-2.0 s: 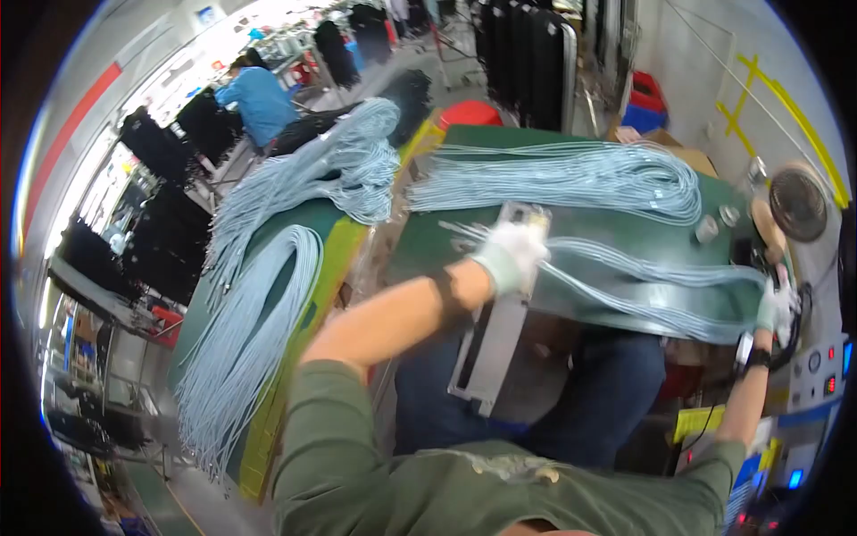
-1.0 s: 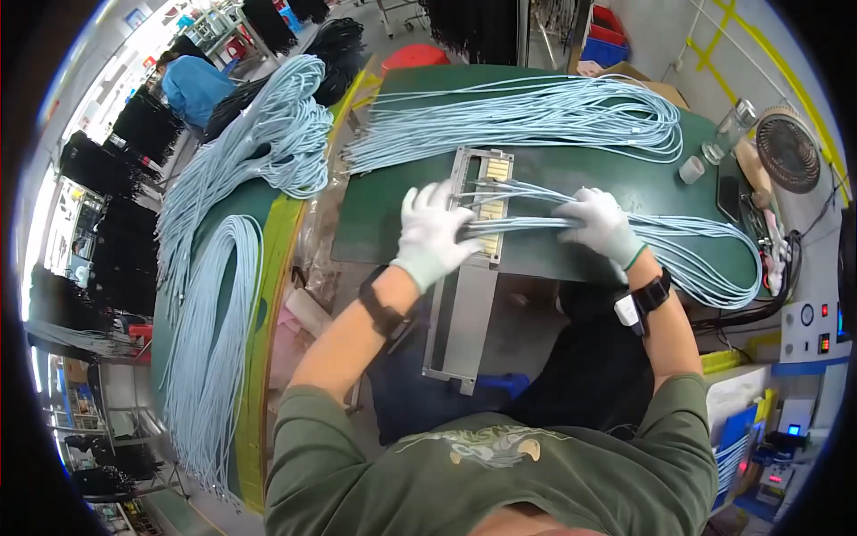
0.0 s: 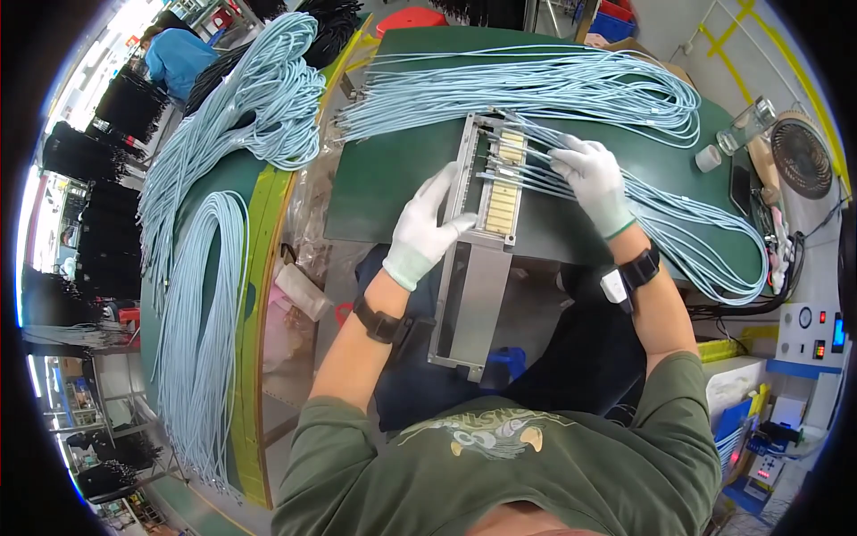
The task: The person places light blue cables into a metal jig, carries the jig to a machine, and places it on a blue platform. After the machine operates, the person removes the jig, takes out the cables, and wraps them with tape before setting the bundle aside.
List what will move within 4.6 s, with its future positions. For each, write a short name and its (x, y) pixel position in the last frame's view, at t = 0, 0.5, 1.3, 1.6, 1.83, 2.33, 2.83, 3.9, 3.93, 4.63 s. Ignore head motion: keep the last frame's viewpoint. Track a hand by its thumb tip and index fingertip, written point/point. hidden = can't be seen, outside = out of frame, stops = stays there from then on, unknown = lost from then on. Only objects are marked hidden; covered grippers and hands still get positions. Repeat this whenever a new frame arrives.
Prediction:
small bunch of looped light blue cables: (645, 209) (629, 207) (627, 205) (646, 207) (652, 216) (646, 215) (647, 212) (657, 213) (657, 213) (652, 218)
left hand: (474, 216)/(456, 168) (458, 206)/(458, 198) (485, 226)/(487, 211) (491, 237)/(493, 216) (465, 212)/(459, 209) (486, 228)/(474, 227) (464, 212)/(458, 217) (451, 199)/(450, 198) stops
right hand: (556, 168)/(555, 155) (519, 216)/(519, 200) (515, 225)/(521, 216) (545, 185)/(551, 180) (533, 207)/(536, 201) (488, 242)/(500, 227) (509, 220)/(516, 211) (530, 211)/(534, 205) (528, 211)/(532, 205) (523, 208)/(526, 198)

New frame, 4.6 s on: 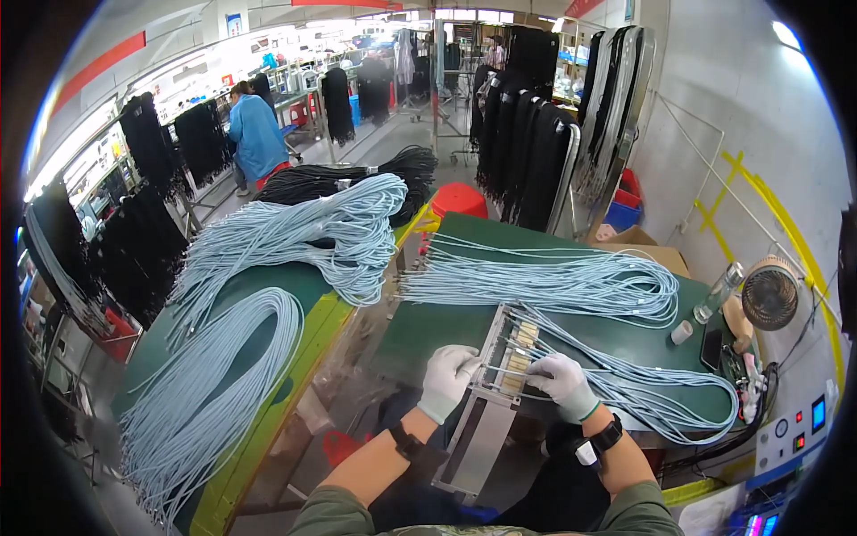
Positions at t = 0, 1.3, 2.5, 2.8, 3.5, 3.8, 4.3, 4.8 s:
right hand: (528, 380)/(530, 373) (542, 385)/(544, 384) (541, 372)/(544, 365) (519, 393)/(521, 386) (534, 381)/(535, 379) (539, 373)/(541, 371) (518, 377)/(523, 371) (530, 379)/(533, 375)

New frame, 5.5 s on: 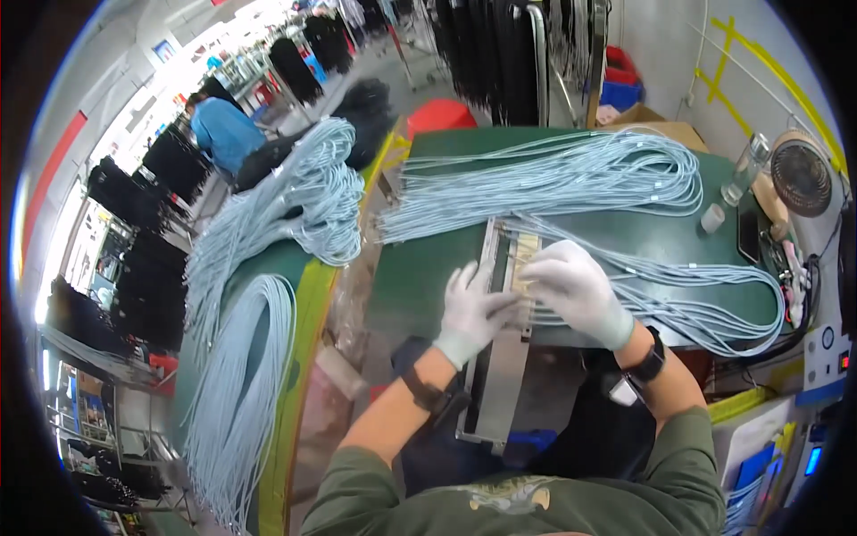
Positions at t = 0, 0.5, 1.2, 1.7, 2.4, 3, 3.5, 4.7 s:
left hand: (512, 309)/(514, 292) (508, 301)/(513, 289) (509, 298)/(512, 282) (496, 289)/(493, 278) (479, 277)/(478, 266) (509, 295)/(511, 275) (509, 282)/(506, 272) (510, 285)/(514, 266)
right hand: (537, 297)/(532, 283) (700, 469)/(688, 480) (554, 236)/(551, 229) (537, 283)/(542, 275) (550, 280)/(554, 279) (544, 281)/(549, 278) (534, 270)/(543, 262) (550, 273)/(553, 270)

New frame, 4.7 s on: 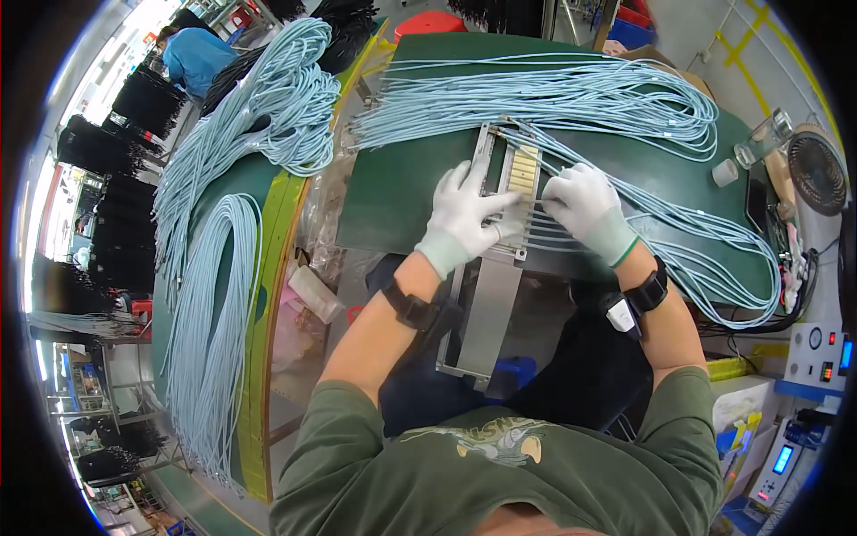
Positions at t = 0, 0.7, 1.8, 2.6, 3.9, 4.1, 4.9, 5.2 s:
left hand: (505, 207)/(510, 187) (488, 183)/(481, 182) (463, 176)/(464, 172) (507, 212)/(513, 192) (470, 174)/(468, 167) (492, 182)/(493, 169) (483, 169)/(478, 160) (482, 182)/(483, 181)
right hand: (551, 199)/(555, 197) (541, 198)/(544, 189) (555, 191)/(558, 191) (551, 170)/(560, 170) (542, 186)/(548, 182) (537, 188)/(543, 185) (559, 174)/(561, 166) (520, 197)/(523, 183)

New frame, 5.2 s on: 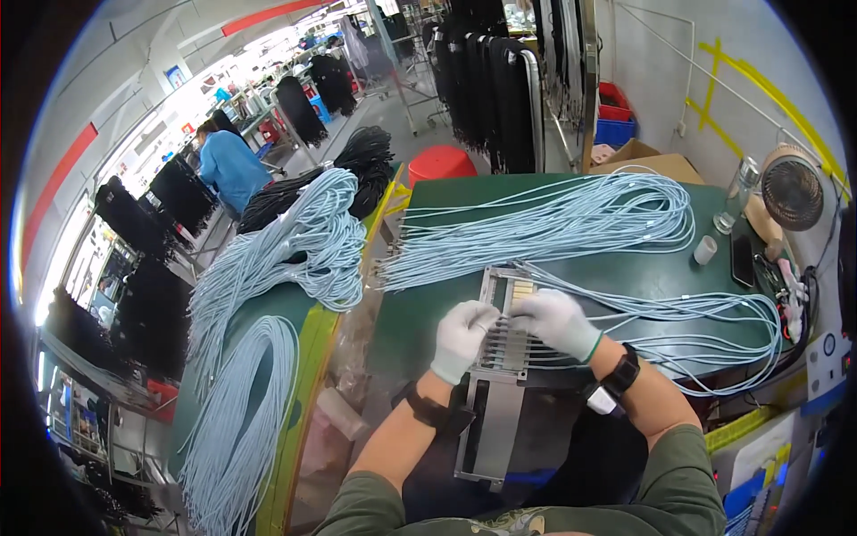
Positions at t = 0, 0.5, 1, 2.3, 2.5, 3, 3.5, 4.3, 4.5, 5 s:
left hand: (487, 312)/(489, 311) (473, 299)/(471, 290) (500, 317)/(500, 295) (500, 301)/(494, 300) (510, 311)/(505, 310) (478, 292)/(475, 285) (481, 297)/(481, 290) (490, 287)/(488, 282) stops
right hand: (519, 322)/(521, 309) (537, 299)/(541, 296) (538, 303)/(540, 301) (538, 305)/(538, 298) (524, 316)/(525, 306) (553, 291)/(556, 288) (557, 297)/(561, 298) (551, 285)/(552, 281) stops

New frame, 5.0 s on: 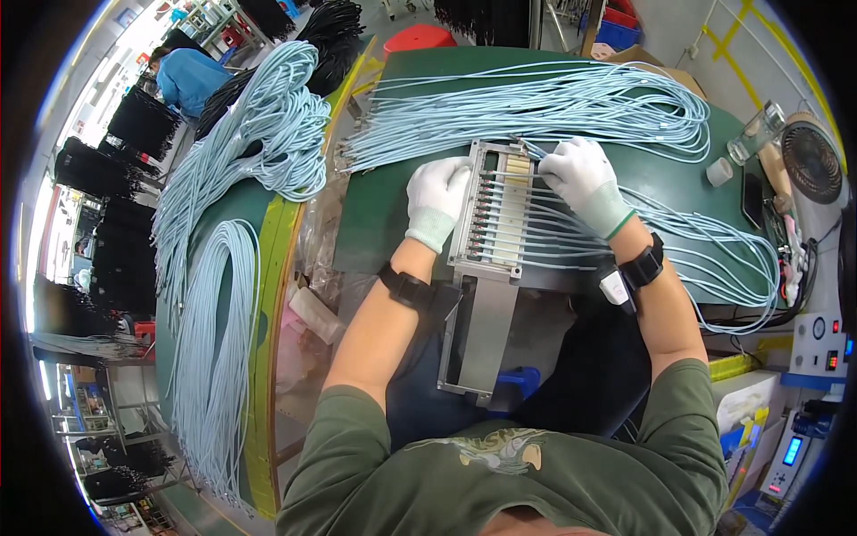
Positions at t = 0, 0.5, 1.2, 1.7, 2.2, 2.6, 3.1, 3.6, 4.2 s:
metal cable jig: (486, 272) (485, 275) (489, 282) (487, 278) (487, 282) (488, 278) (494, 298) (487, 279) (480, 283)
left hand: (467, 170)/(467, 165) (503, 205)/(508, 183) (488, 183)/(484, 179) (465, 171)/(461, 170) (463, 176)/(463, 168) (507, 203)/(510, 178) (507, 188)/(501, 182) (476, 171)/(469, 167) (468, 183)/(464, 177)
right hand: (549, 175)/(549, 173) (545, 183)/(549, 177) (534, 185)/(538, 178) (542, 185)/(544, 182) (547, 183)/(551, 182) (553, 166)/(558, 163) (515, 197)/(518, 189) (515, 178)/(514, 168) (522, 165)/(531, 163)

